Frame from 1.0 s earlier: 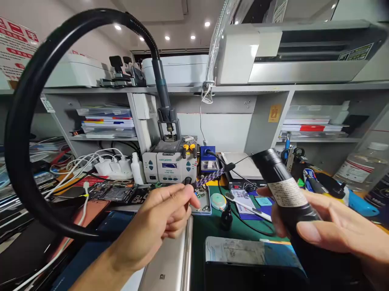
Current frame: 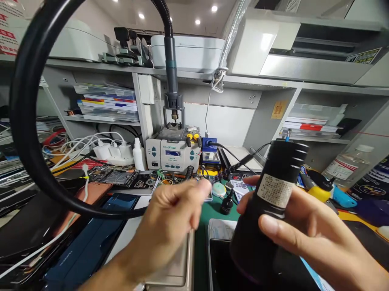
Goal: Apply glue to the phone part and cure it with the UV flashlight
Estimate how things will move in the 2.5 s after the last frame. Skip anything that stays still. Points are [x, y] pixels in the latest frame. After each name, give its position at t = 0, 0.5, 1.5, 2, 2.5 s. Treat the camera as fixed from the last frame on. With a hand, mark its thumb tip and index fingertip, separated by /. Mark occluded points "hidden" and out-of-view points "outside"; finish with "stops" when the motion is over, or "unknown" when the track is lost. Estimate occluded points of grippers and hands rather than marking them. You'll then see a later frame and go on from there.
black UV flashlight with purple rim: [267, 214] [243, 235] [223, 202] [183, 180] [187, 179]
left hand: [207, 183]/[193, 231] [163, 150]/[174, 154] unknown
right hand: [258, 220]/[247, 194] [237, 267]/[214, 226] [257, 289]/[220, 219] [298, 169]/[287, 174] [296, 179]/[289, 181]

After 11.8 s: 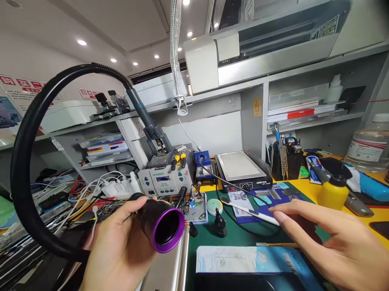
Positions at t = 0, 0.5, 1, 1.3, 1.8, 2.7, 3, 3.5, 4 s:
black UV flashlight with purple rim: [155, 220] [148, 236] [114, 259] [129, 258] [136, 260] [137, 260] [138, 255] [139, 257] [137, 258]
left hand: [148, 203]/[151, 197] [144, 204]/[151, 201] [137, 228]/[124, 229] [148, 234]/[142, 240] [157, 243]/[149, 241] [150, 265]/[148, 243] [145, 262]/[145, 241] [151, 262]/[147, 252] [150, 258]/[151, 250]

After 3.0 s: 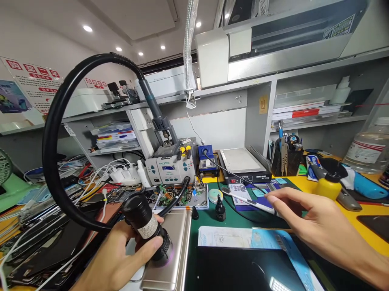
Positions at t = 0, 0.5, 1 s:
left hand: [156, 233]/[154, 218] [160, 234]/[155, 227] [161, 229]/[160, 225]

